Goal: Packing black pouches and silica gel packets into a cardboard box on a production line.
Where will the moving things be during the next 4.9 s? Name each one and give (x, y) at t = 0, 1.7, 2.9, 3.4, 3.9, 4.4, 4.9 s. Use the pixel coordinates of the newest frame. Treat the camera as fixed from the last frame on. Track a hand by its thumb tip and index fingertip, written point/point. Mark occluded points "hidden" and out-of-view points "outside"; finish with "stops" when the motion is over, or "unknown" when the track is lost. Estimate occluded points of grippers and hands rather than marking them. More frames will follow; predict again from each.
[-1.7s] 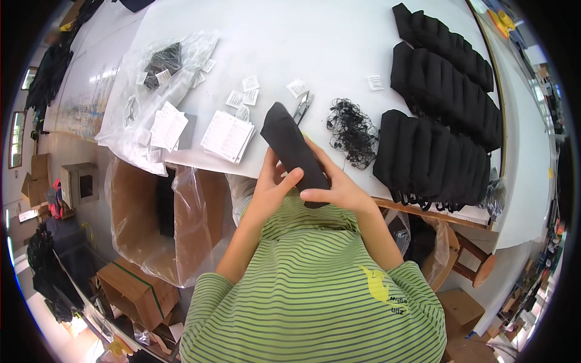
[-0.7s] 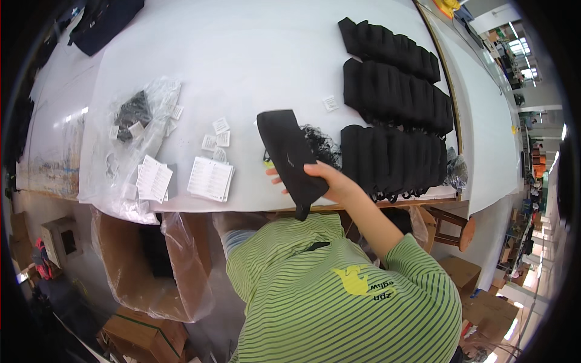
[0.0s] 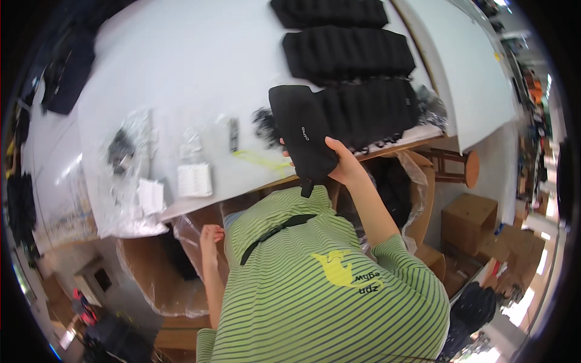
black pouch with white logo: (302, 133) (407, 89) (406, 102) hidden hidden hidden hidden
black pouch: (306, 127) (306, 127) (305, 117) (326, 113) (307, 122) (303, 123) (300, 128)
black pouch: hidden hidden hidden (345, 116) (336, 118) (325, 119) (337, 116)
left hand: (212, 225)/(218, 228) (298, 190)/(300, 182) (315, 124)/(297, 117) (337, 121)/(320, 112) (312, 123)/(296, 118) (306, 115)/(283, 112) (296, 123)/(283, 126)
right hand: (324, 134)/(293, 135) (416, 89)/(403, 87) (399, 101)/(399, 98) (341, 116)/(335, 105) (333, 130)/(333, 101) (322, 131)/(322, 95) (339, 111)/(340, 85)

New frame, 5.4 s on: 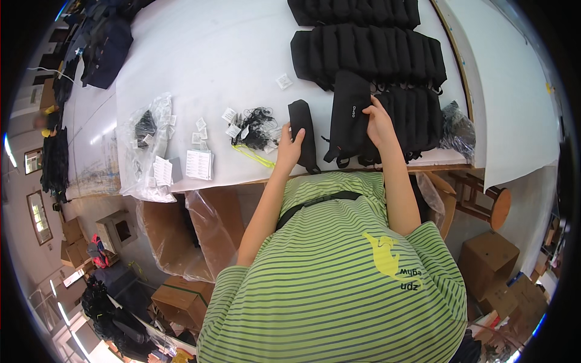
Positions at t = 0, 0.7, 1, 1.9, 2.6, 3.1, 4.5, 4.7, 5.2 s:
black pouch: (350, 115) (322, 125) (322, 131) (315, 131) (316, 131) (314, 129) stops
black pouch: hidden (347, 123) (347, 123) (347, 123) (339, 127) (329, 130) stops
black pouch: hidden hidden hidden hidden (353, 123) (353, 123) (362, 121) (351, 126) (341, 129)
left hand: (303, 129)/(293, 123) (305, 125)/(293, 116) (305, 123)/(298, 122) (309, 120)/(293, 116) (322, 125)/(290, 110) (317, 125)/(287, 106) (328, 129)/(292, 103) stops
right hand: (363, 110)/(362, 92) (313, 126)/(328, 108) (313, 133)/(317, 124) (314, 136)/(314, 125) (339, 140)/(347, 113) (328, 131)/(331, 121) (359, 128)/(371, 107) (366, 121)/(365, 103) (344, 127)/(347, 115)

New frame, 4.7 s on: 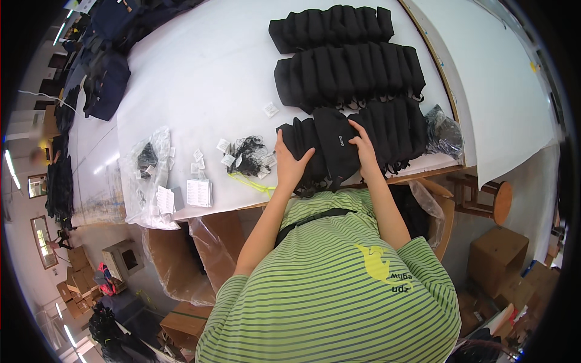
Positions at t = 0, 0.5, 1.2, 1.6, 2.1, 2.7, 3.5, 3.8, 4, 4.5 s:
black pouch: (336, 145) (328, 149) (328, 150) (325, 150) (327, 148) (327, 148) hidden hidden hidden hidden
black pouch: hidden (356, 143) (356, 143) (356, 143) (346, 145) (338, 144) stops
left hand: (313, 150)/(279, 130) (315, 150)/(280, 129) (328, 157)/(293, 125) (327, 156)/(293, 126) (328, 156)/(293, 126) (326, 155)/(300, 125) unknown
right hand: (351, 138)/(349, 121) (331, 147)/(334, 135) (331, 128)/(331, 134) (331, 134)/(331, 137) (346, 161)/(354, 139) (339, 145)/(343, 136) (354, 156)/(360, 130) (369, 145)/(377, 117) (372, 141)/(374, 116) (356, 147)/(362, 126)

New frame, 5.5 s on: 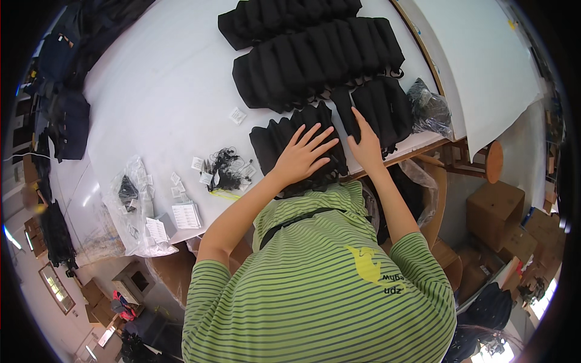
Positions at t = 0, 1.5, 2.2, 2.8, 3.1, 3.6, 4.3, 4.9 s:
black pouch: (347, 118) (342, 132) hidden hidden hidden hidden hidden hidden
black pouch: (368, 116) (355, 132) (355, 130) hidden hidden hidden hidden hidden
black pouch: hidden (375, 110) (370, 115) (368, 124) (368, 124) hidden hidden hidden
black pouch: hidden (393, 108) (393, 108) (385, 111) (388, 112) (378, 122) hidden hidden
left hand: (328, 160)/(338, 139) (343, 150)/(351, 130) (356, 149)/(361, 123) (362, 150)/(373, 128) (360, 148)/(370, 127) (263, 155)/(235, 143) (300, 149)/(281, 128) (286, 118)/(272, 98)
right hand: (349, 136)/(354, 109) (361, 125)/(359, 112) (371, 135)/(381, 108) (392, 120)/(399, 99) (395, 119)/(397, 99) (380, 125)/(381, 111) (373, 121)/(371, 117) (376, 118)/(371, 118)

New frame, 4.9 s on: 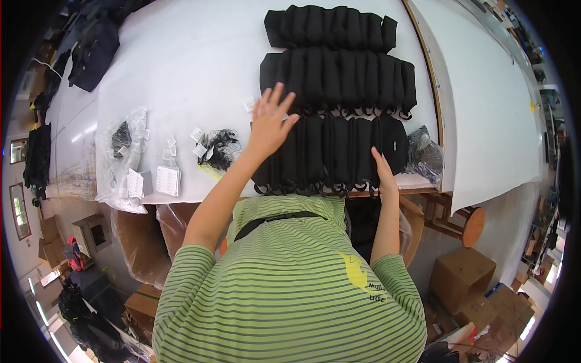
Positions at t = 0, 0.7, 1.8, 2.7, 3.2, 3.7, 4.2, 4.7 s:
row of black pouches: (316, 154) (318, 155) (155, 186) (171, 247) (167, 245) (165, 238) stops
left hand: (295, 119)/(290, 97) (282, 151)/(272, 149) (132, 233)/(136, 212) (166, 254)/(170, 257) (170, 248)/(165, 254) (183, 220)/(179, 216) (194, 231)/(188, 228) (191, 222)/(184, 219)
right hand: (375, 148)/(370, 148) (369, 152)/(361, 154) (199, 155)/(205, 156) (163, 226)/(169, 226) (162, 231)/(158, 225) (157, 222)/(160, 221) (193, 224)/(196, 222) (189, 216)/(192, 214)

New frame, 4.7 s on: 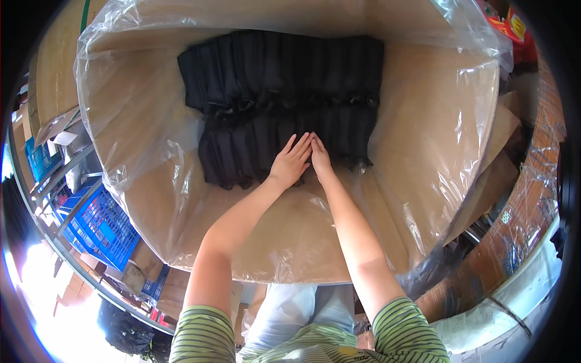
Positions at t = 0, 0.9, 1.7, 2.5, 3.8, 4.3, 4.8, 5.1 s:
pair of black pouches: (421, 326) (421, 326) (421, 326) (419, 327) (400, 344) (392, 341) stops
pair of black pouches: (410, 345) (410, 345) (410, 345) (410, 345) (416, 332) (414, 335) (416, 335) (390, 349)
left hand: (307, 165)/(311, 142) outside (409, 338)/(414, 335) (418, 334)/(425, 326) (398, 351)/(407, 342) (385, 348)/(396, 342) stops
right hand: (311, 138)/(310, 131) outside (358, 352)/(360, 355) (403, 357)/(407, 357) (407, 333)/(418, 335) (409, 338)/(413, 334) (408, 337)/(413, 334) (380, 356)/(387, 351)

